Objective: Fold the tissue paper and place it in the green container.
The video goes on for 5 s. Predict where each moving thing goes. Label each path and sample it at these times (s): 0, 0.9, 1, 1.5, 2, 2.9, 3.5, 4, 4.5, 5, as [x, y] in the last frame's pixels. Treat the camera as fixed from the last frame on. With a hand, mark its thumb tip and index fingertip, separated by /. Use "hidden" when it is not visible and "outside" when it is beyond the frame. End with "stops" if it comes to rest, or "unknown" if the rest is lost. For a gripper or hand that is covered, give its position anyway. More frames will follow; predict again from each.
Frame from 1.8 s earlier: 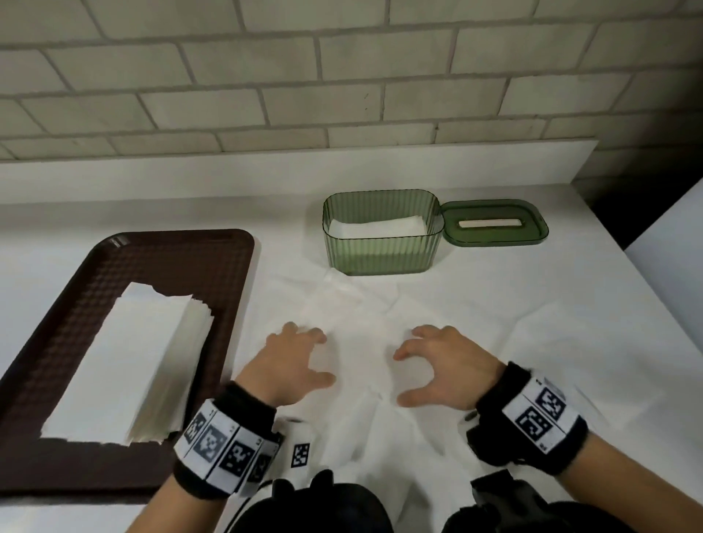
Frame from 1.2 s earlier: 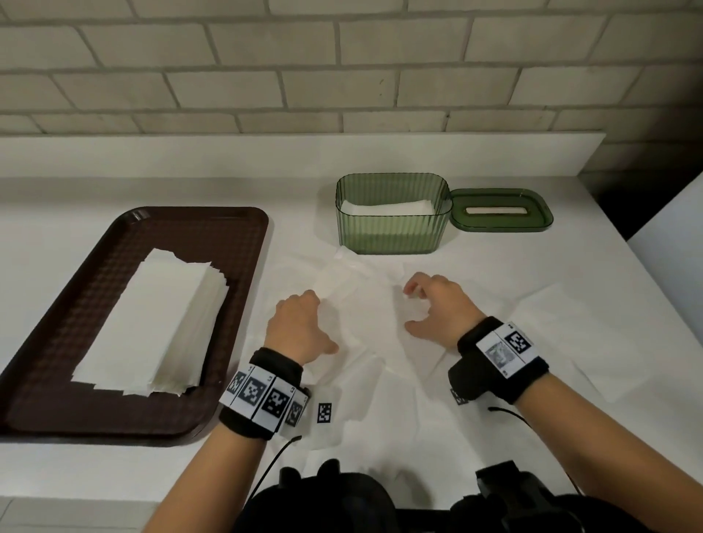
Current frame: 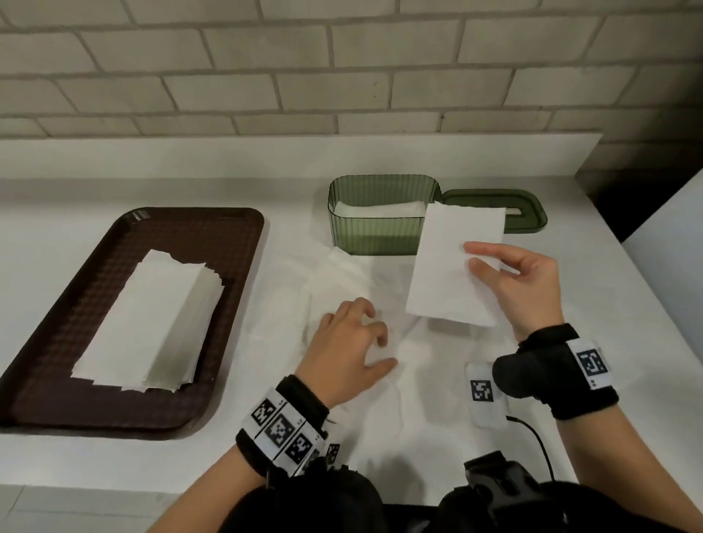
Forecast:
white tissue paper: [456, 264] [358, 286] [354, 269] [358, 309] [392, 344] [465, 323] [464, 308] [385, 155] [387, 204] [381, 208]
left hand: [396, 358]/[386, 335] [379, 311]/[363, 297] [371, 296]/[363, 279] [340, 284]/[336, 278] [384, 320]/[393, 328] [448, 318]/[435, 296] [442, 282]/[483, 228] [336, 158]/[327, 134] [347, 208]/[350, 200] [348, 296]/[324, 297]
right hand: [472, 260]/[469, 245] [453, 303]/[465, 268] [425, 302]/[435, 257] [379, 309]/[378, 289] [436, 296]/[413, 319] [485, 313]/[512, 293] [472, 292]/[478, 248] [433, 154]/[445, 122] [422, 206]/[427, 177] [408, 271]/[415, 262]

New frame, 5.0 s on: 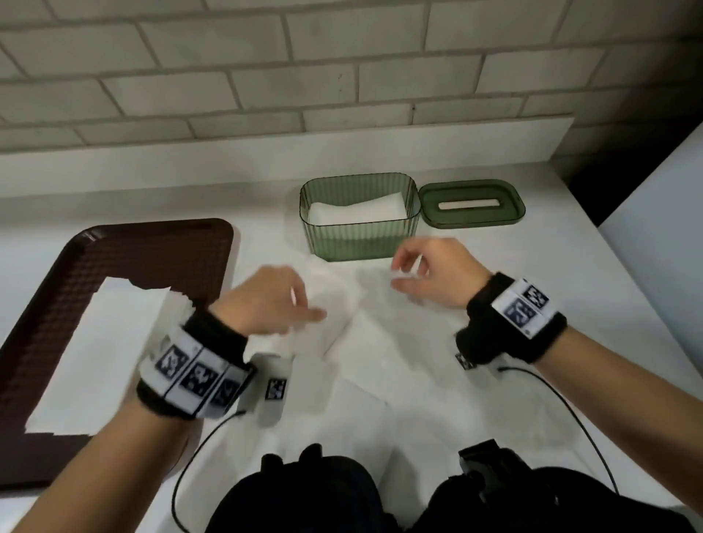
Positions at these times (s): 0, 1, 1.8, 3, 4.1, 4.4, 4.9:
white tissue paper: [351, 319] [363, 340] [356, 311] [375, 309] [372, 311] [386, 260] [358, 195]
left hand: [328, 313]/[303, 315] [336, 306]/[341, 302] [339, 295]/[356, 265] [369, 290]/[379, 268] [367, 263]/[360, 214] [360, 279]/[340, 222] [315, 197]/[315, 185]
right hand: [390, 280]/[396, 270] [369, 326]/[367, 319] [476, 309]/[482, 283] [395, 257]/[404, 254] [386, 256]/[396, 243] [413, 210]/[429, 199] [407, 177]/[391, 173]

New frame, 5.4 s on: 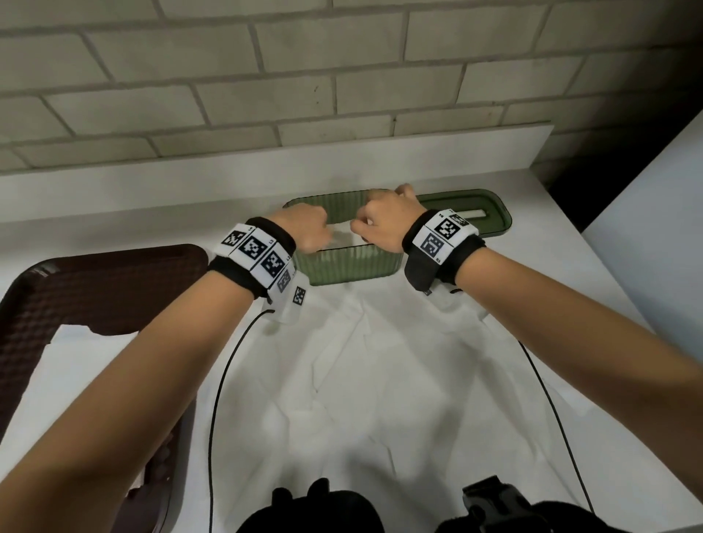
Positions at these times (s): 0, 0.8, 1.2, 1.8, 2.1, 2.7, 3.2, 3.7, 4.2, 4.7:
white tissue paper: hidden [425, 381] [425, 381] [436, 381] [427, 343] [416, 402] [427, 382] [427, 382] [390, 371] [379, 345]
white tissue paper: hidden hidden hidden hidden hidden hidden [542, 360] [552, 365] [545, 335] [508, 304]
left hand: [317, 233]/[308, 246] [381, 362]/[390, 361] [409, 393]/[408, 350] [407, 393]/[387, 385] [377, 334]/[381, 327] [405, 459]/[407, 449] [429, 362]/[429, 333] [421, 370]/[409, 352] [383, 366]/[363, 343] [378, 335]/[368, 323]
right hand: [357, 221]/[374, 237] [470, 350]/[457, 336] [463, 377]/[453, 334] [486, 402]/[479, 371] [505, 330]/[509, 331] [476, 393]/[462, 387] [531, 362]/[538, 310] [533, 351]/[559, 338] [533, 307]/[566, 323] [529, 277]/[515, 264]

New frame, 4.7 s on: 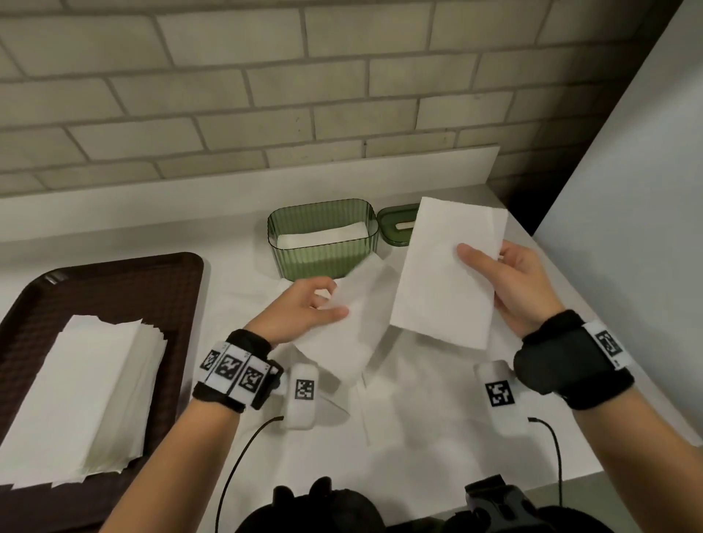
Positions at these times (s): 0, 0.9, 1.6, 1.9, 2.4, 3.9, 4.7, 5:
white tissue paper: [351, 319] [355, 310] [288, 346] [293, 354] [296, 358] [295, 356] [296, 357] [283, 324]
white tissue paper: hidden hidden [384, 340] [384, 340] [384, 340] [388, 336] [385, 335] [360, 301]
left hand: [350, 310]/[342, 302] [329, 301]/[346, 289] [271, 340]/[282, 325] [273, 354]/[285, 338] [274, 356]/[281, 342] [275, 358]/[282, 342] [282, 351]/[287, 336] [283, 345]/[289, 320]
right hand: [463, 249]/[455, 242] [357, 285]/[359, 281] [440, 334]/[456, 323] [415, 314]/[437, 299] [414, 310]/[417, 288] [442, 325]/[430, 316] [392, 323]/[395, 315] [368, 268]/[369, 264]

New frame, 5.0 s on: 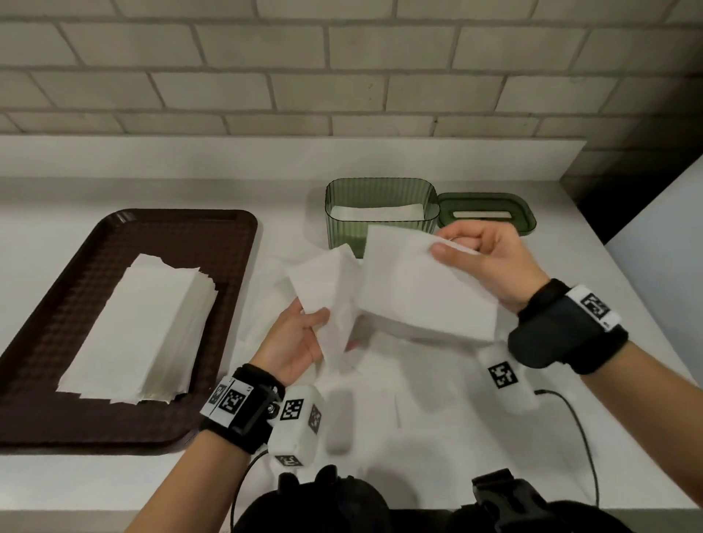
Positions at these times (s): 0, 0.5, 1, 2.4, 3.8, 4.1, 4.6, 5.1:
white tissue paper: [330, 295] [340, 310] [329, 325] [370, 301] [377, 189] [377, 211] stops
white tissue paper: [426, 284] [396, 217] [362, 269] hidden hidden hidden hidden hidden
left hand: [328, 315]/[335, 292] [331, 322]/[333, 296] [327, 311]/[336, 287] [325, 284]/[362, 288] [339, 168]/[345, 167] [342, 198]/[347, 196] [363, 208]/[346, 225] [396, 343]/[382, 306]
right hand: [432, 251]/[433, 247] [440, 196]/[434, 177] [395, 253]/[395, 242] [386, 278]/[380, 274] [421, 177]/[408, 178] [410, 199]/[411, 211] [389, 184]/[415, 230] [426, 340]/[413, 309]

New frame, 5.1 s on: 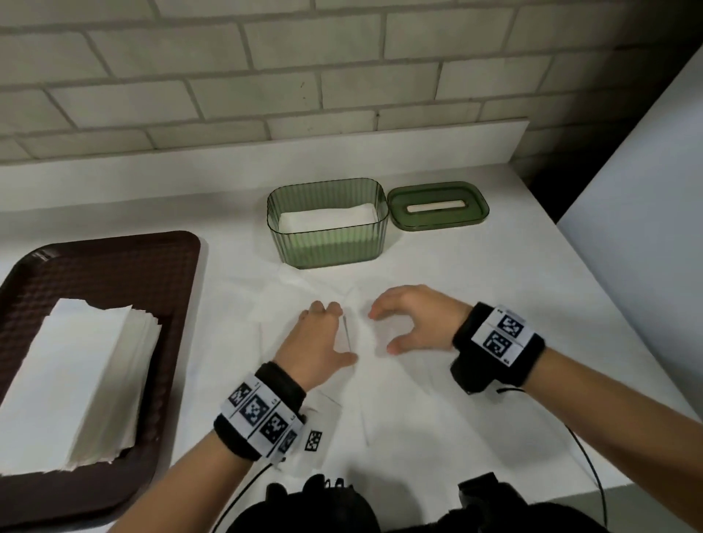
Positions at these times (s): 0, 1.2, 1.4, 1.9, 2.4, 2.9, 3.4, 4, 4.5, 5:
white tissue paper: [379, 352] [350, 327] [347, 327] [352, 318] [349, 312] [351, 311] [356, 298] [354, 298] [347, 296] [322, 191]
left hand: [358, 355]/[340, 317] [338, 334]/[342, 299] [328, 330]/[341, 299] [315, 335]/[306, 315] [333, 328]/[318, 305] [338, 317]/[331, 297] [339, 309]/[330, 295] [349, 300]/[330, 300] [313, 310]/[302, 290] [283, 198]/[281, 187]
right hand: [388, 349]/[372, 316] [373, 300]/[378, 292] [367, 305]/[366, 294] [386, 306]/[400, 271] [375, 333]/[385, 300] [380, 287]/[392, 279] [373, 305]/[379, 289] [360, 304]/[374, 288] [382, 299]/[391, 274] [365, 177]/[352, 174]

